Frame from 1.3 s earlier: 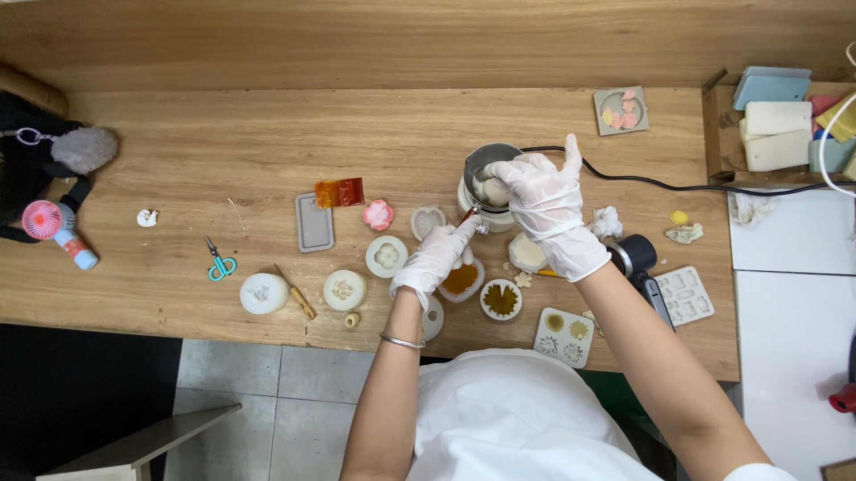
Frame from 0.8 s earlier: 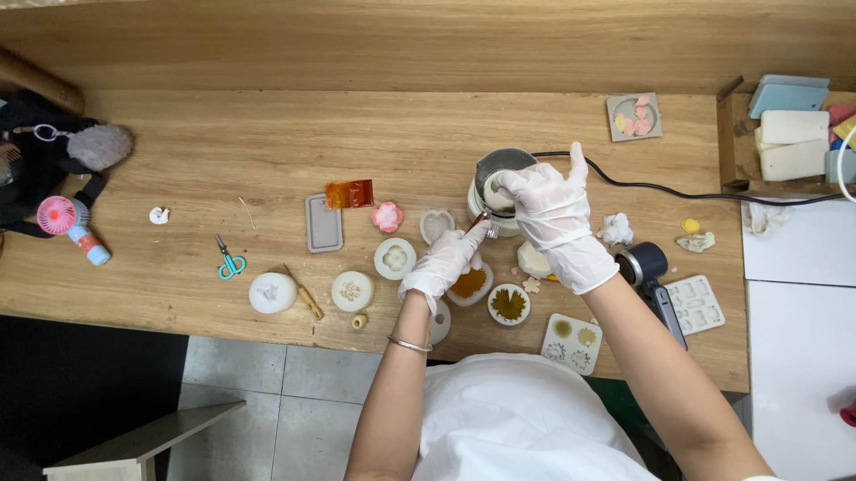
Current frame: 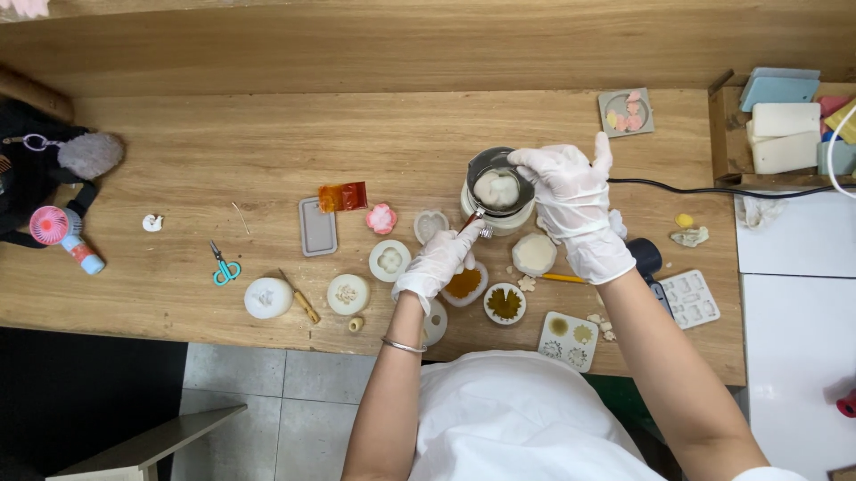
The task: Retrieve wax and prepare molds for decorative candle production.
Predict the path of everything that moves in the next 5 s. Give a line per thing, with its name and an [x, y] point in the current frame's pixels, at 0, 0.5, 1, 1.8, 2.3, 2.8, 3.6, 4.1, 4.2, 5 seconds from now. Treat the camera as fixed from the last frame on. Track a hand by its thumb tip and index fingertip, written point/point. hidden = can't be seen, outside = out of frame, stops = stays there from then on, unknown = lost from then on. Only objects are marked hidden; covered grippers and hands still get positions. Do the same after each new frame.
small metal spoon: [510, 170] [498, 180] [512, 166] [505, 181] [501, 182] [501, 182] [497, 183] [498, 183] [500, 185] [503, 171]
right hand: [524, 170]/[516, 161] [516, 176]/[504, 174] [529, 154]/[524, 152] [518, 161]/[517, 163] [513, 154]/[513, 157] [509, 156]/[507, 158] [500, 159]/[504, 159] [502, 158]/[505, 161] [502, 164]/[503, 164] [522, 172]/[517, 166]

